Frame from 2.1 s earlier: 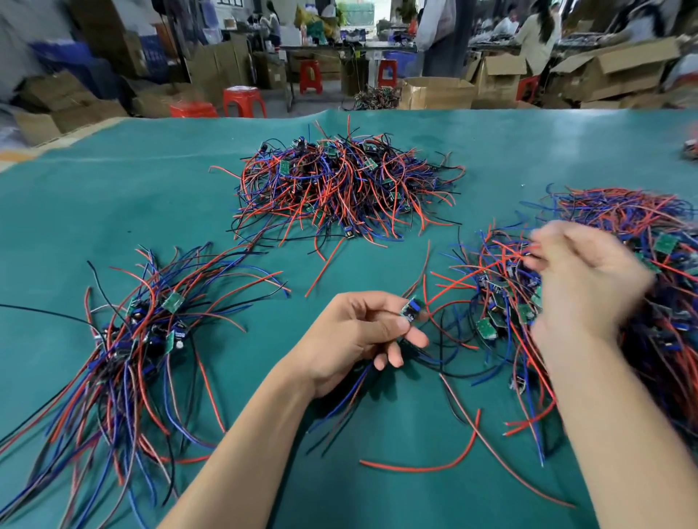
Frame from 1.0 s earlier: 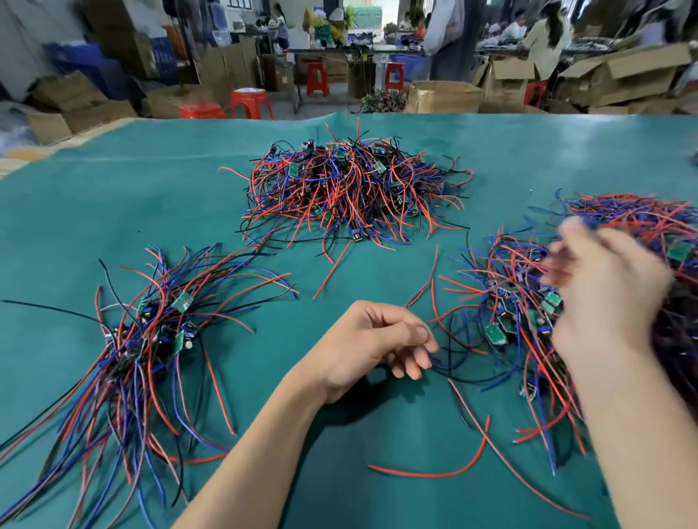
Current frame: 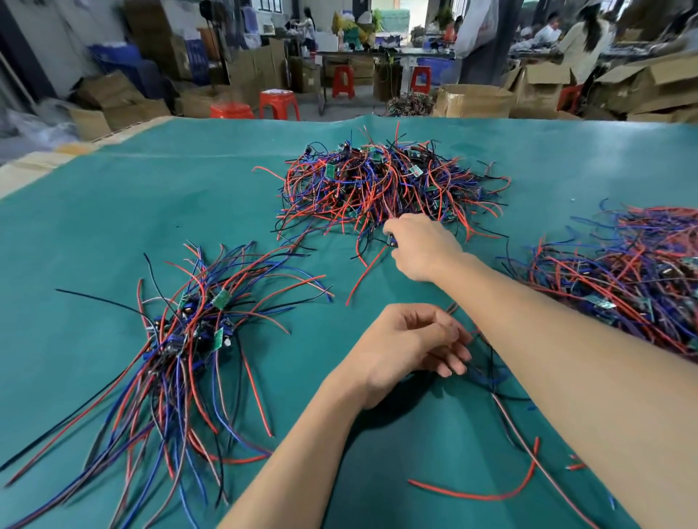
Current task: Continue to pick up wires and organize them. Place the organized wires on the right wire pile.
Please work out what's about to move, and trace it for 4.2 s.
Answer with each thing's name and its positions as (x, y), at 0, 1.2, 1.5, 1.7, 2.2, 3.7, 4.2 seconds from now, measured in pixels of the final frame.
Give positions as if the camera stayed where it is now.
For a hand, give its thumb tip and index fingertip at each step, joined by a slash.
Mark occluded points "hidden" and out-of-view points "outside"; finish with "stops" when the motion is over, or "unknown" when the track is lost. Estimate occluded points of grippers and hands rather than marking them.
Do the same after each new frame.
small circuit board with wires: (392, 240) (477, 278) (463, 311) (463, 314) (466, 326) (464, 298) (555, 265)
left hand: (451, 334)/(468, 340) (427, 281)/(458, 307) (451, 310)/(461, 324) (457, 325)/(463, 334) (453, 332)/(467, 336) (446, 328)/(460, 331) (466, 341)/(483, 358)
right hand: (406, 247)/(390, 236) (470, 294)/(469, 275) (453, 333)/(456, 296) (455, 340)/(461, 305) (454, 308)/(449, 309) (450, 304)/(450, 305) (535, 263)/(539, 256)

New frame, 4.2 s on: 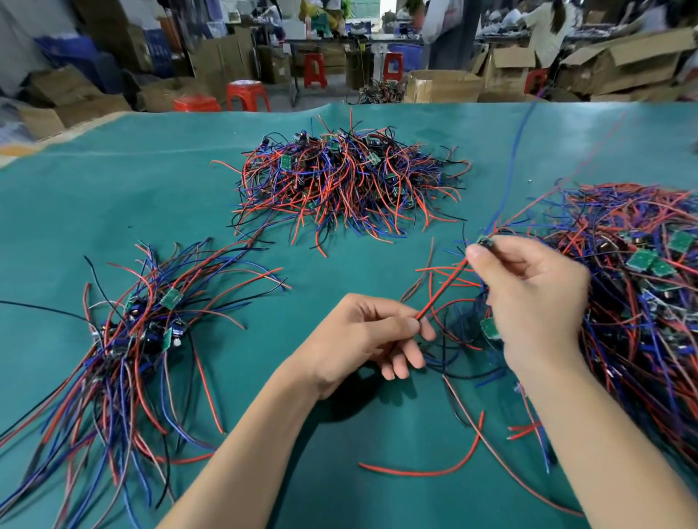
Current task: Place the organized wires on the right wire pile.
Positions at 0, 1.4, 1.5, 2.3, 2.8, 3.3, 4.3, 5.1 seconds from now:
small circuit board with wires: hidden hidden (347, 251) (379, 270) (418, 296) (420, 307) (438, 325) (416, 282)
left hand: (415, 323)/(430, 339) (399, 320)/(414, 317) (394, 311)/(402, 299) (385, 297)/(404, 300) (406, 320)/(421, 325) (415, 318)/(417, 330) (426, 329)/(424, 348) (407, 310)/(420, 324)
right hand: (475, 243)/(478, 236) (342, 250)/(348, 252) (357, 259)/(368, 262) (415, 296)/(417, 306) (419, 283)/(417, 287) (422, 293)/(412, 276) (546, 236)/(545, 223) (409, 287)/(409, 293)

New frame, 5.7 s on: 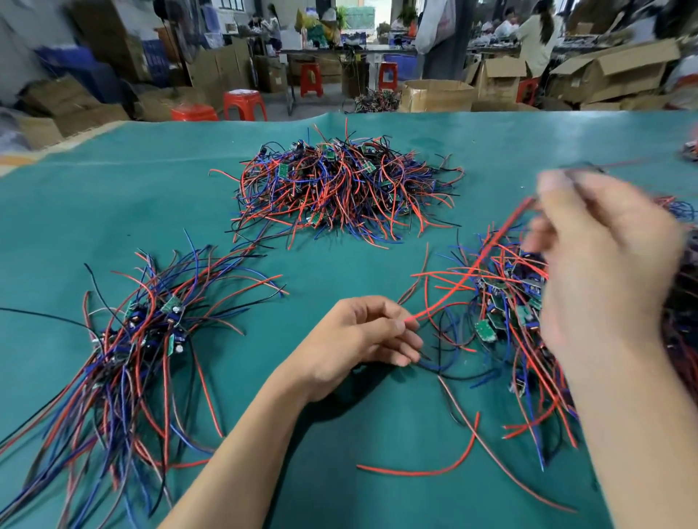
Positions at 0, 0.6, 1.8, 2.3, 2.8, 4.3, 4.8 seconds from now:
small circuit board with wires: hidden hidden (360, 240) (349, 269) (402, 290) (401, 291) (378, 267)
left hand: (401, 326)/(409, 329) (391, 330)/(410, 331) (375, 292)/(382, 289) (358, 283)/(385, 295) (399, 306)/(411, 330) (399, 305)/(412, 326) (382, 292)/(394, 303)
right hand: (547, 175)/(542, 186) (288, 251)/(288, 254) (382, 259)/(372, 254) (372, 327)/(371, 330) (402, 284)/(395, 284) (519, 235)/(516, 231) (385, 280)/(395, 231)

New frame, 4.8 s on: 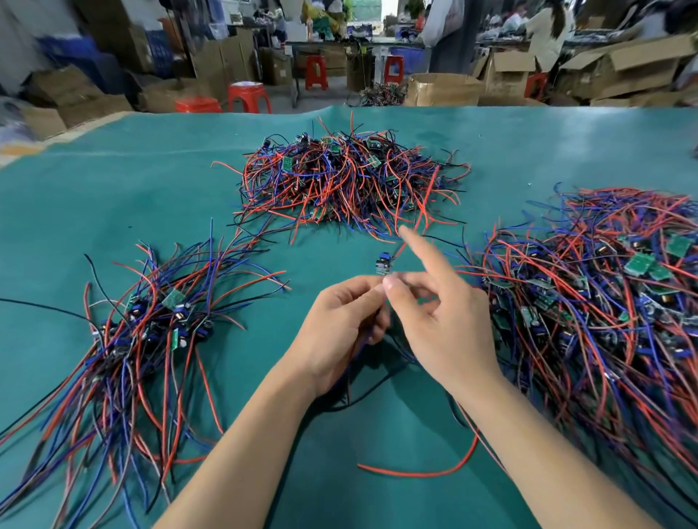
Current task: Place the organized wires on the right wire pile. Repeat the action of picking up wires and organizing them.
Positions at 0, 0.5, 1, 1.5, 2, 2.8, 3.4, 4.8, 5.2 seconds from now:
small circuit board with wires: (383, 263) (424, 263) (645, 171) (458, 163) hidden hidden hidden hidden hidden
small circuit board with wires: hidden hidden hidden hidden hidden (323, 263) (385, 278) (411, 302) (386, 280)
left hand: (386, 289)/(399, 300) (407, 308)/(418, 328) (405, 318)/(421, 329) (399, 322)/(417, 323) (396, 322)/(408, 318) (348, 267)/(366, 271) (398, 296)/(398, 319) (409, 310)/(421, 336) (387, 291)/(404, 307)
right hand: (391, 276)/(401, 227) (413, 267)/(407, 253) (624, 173)/(612, 154) (441, 178)/(432, 177) (274, 214)/(278, 200) (377, 296)/(391, 311) (420, 270)/(426, 286) (477, 244)/(475, 242) (527, 234)/(511, 247)

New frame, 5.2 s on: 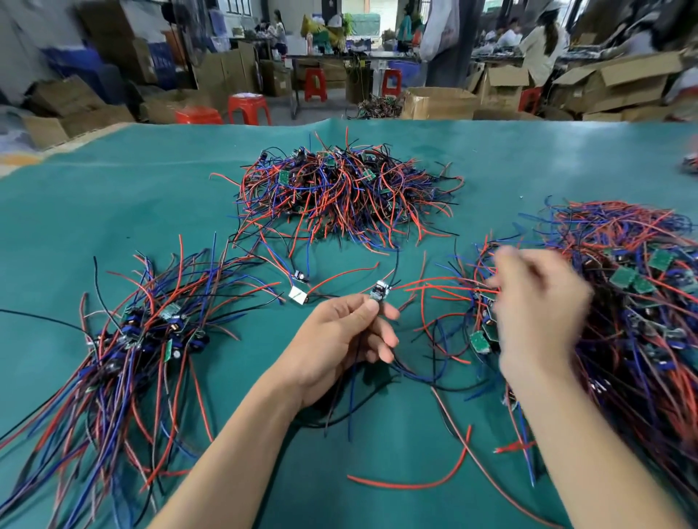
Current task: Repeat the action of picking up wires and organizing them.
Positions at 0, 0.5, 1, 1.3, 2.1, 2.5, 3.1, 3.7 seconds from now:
small circuit board with wires: (378, 291) (403, 294) (534, 230) (262, 128) (101, 360) stops
small circuit board with wires: (298, 294) (298, 294) (298, 294) (298, 294) (346, 234) (452, 191) (408, 322) (417, 333)
left hand: (378, 303)/(395, 318) (396, 317)/(408, 344) (398, 331)/(412, 351) (398, 347)/(413, 354) (394, 331)/(408, 334) (383, 311)/(399, 319) (404, 325)/(400, 342) (407, 333)/(407, 350)
right hand: (513, 248)/(498, 260) (399, 291)/(400, 286) (543, 214)/(552, 209) (228, 130)/(251, 129) (352, 252)/(338, 230) (468, 189)/(439, 165) (406, 303)/(406, 290) (519, 260)/(521, 251)

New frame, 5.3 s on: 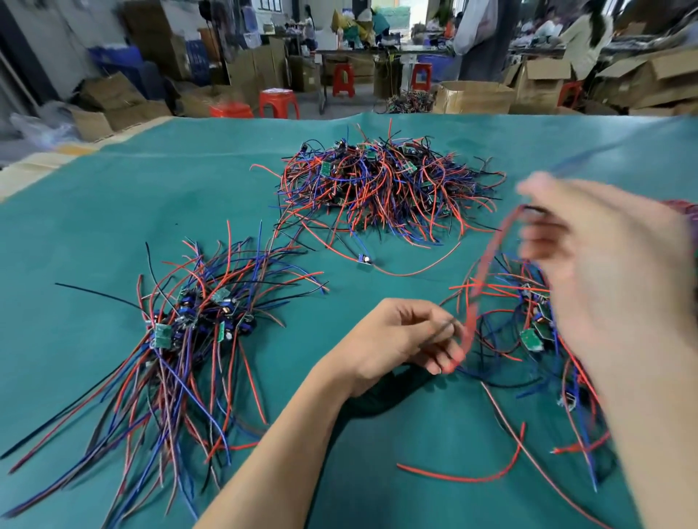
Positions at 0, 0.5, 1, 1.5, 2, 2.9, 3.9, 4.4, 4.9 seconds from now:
small circuit board with wires: (365, 259) (409, 261) (442, 262) (442, 299) (438, 297) (465, 322) (507, 260) hidden hidden
left hand: (448, 327)/(460, 337) (438, 332)/(451, 336) (419, 293)/(435, 298) (441, 309)/(444, 312) (440, 314)/(438, 303) (457, 329)/(455, 342) (455, 328)/(466, 338) unknown
right hand: (533, 173)/(536, 189) (354, 268)/(351, 253) (430, 278)/(425, 259) (443, 311)/(417, 285) (457, 298)/(440, 260) (496, 262)/(504, 262) (493, 258)/(493, 271) unknown

